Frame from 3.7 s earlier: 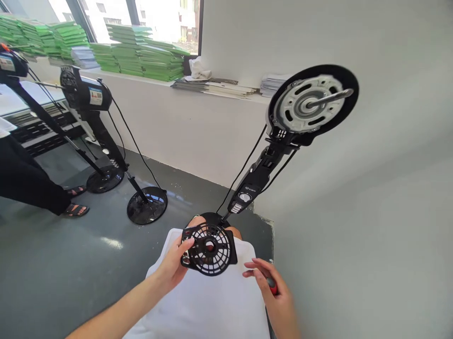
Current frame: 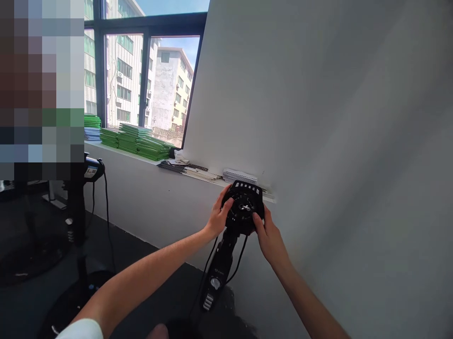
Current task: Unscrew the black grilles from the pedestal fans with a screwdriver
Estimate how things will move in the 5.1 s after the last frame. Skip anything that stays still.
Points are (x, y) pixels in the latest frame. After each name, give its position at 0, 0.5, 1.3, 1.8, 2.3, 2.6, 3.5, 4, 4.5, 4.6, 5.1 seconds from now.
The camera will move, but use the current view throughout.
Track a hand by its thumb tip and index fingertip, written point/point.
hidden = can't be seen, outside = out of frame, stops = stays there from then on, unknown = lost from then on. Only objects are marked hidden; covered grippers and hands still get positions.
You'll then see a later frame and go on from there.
red-handled screwdriver: hidden hidden (264, 319) outside outside outside outside (273, 227) (271, 222) (270, 222) (264, 227)
left hand: (231, 196)/(231, 184) (234, 203)/(230, 187) (158, 255)/(167, 238) outside outside outside outside (231, 211)/(225, 188) (235, 213)/(230, 190) stops
right hand: (254, 211)/(255, 201) (256, 212)/(256, 202) (244, 299)/(240, 292) outside outside outside outside (251, 210)/(254, 214) (250, 209)/(253, 212) (250, 208)/(255, 206) (249, 206)/(255, 201)

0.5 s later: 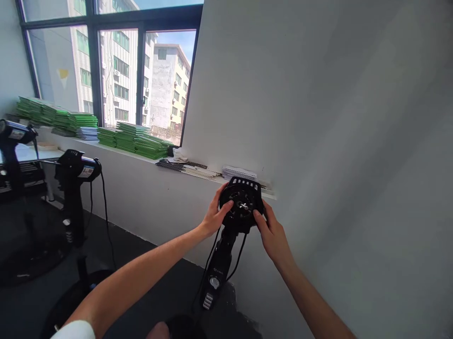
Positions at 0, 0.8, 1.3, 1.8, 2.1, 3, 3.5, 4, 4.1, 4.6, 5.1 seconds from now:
red-handled screwdriver: hidden (264, 315) outside outside outside outside (272, 223) (271, 218) (269, 218) (264, 223) (266, 230)
left hand: (232, 199)/(228, 183) (157, 254)/(166, 237) outside outside outside outside (230, 208)/(223, 185) (233, 210)/(228, 187) (233, 209)/(228, 186) (234, 207)/(228, 186) (245, 212)/(237, 181)
right hand: (255, 208)/(255, 198) (244, 297)/(240, 289) outside outside outside outside (250, 206)/(253, 210) (249, 205)/(253, 209) (249, 204)/(254, 202) (248, 202)/(254, 197) (254, 204)/(254, 203)

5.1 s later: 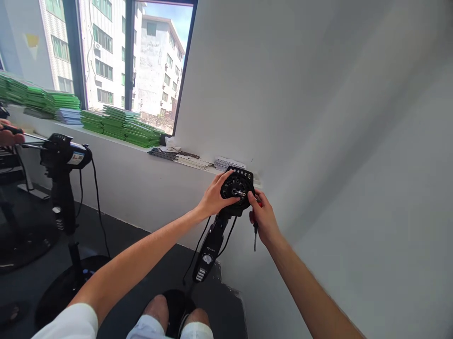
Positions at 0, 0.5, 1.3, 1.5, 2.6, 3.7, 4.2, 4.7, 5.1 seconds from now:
red-handled screwdriver: (256, 213) (291, 202) (272, 194) (264, 193) (264, 190) (267, 190) (267, 192) (272, 192) (267, 191)
right hand: (248, 191)/(247, 190) (319, 184)/(311, 214) (292, 174)/(287, 202) (283, 179)/(275, 198) (262, 190)/(269, 187) (263, 190)/(272, 186) (262, 192)/(268, 187) (263, 192)/(272, 190) (260, 192)/(269, 185)

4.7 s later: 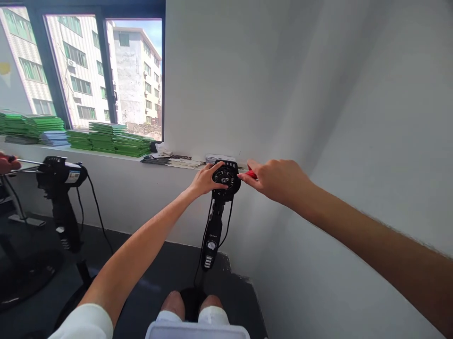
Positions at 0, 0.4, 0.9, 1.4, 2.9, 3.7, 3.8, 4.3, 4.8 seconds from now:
left hand: (226, 186)/(224, 163) (226, 187)/(224, 162) (226, 186)/(224, 162) (226, 186)/(223, 162) (225, 186)/(216, 158) stops
right hand: (243, 175)/(251, 173) (241, 176)/(248, 170) (242, 175)/(247, 170) (244, 174)/(252, 172) (244, 174)/(256, 173) (245, 172)/(252, 174) (246, 178)/(246, 174) (248, 184)/(249, 178) (246, 172)/(258, 175)

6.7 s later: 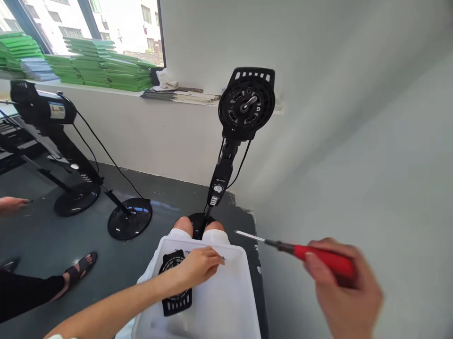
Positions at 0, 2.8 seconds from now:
small metal screw: (223, 260) (240, 106)
left hand: (216, 263)/(224, 263) (239, 107)/(237, 104)

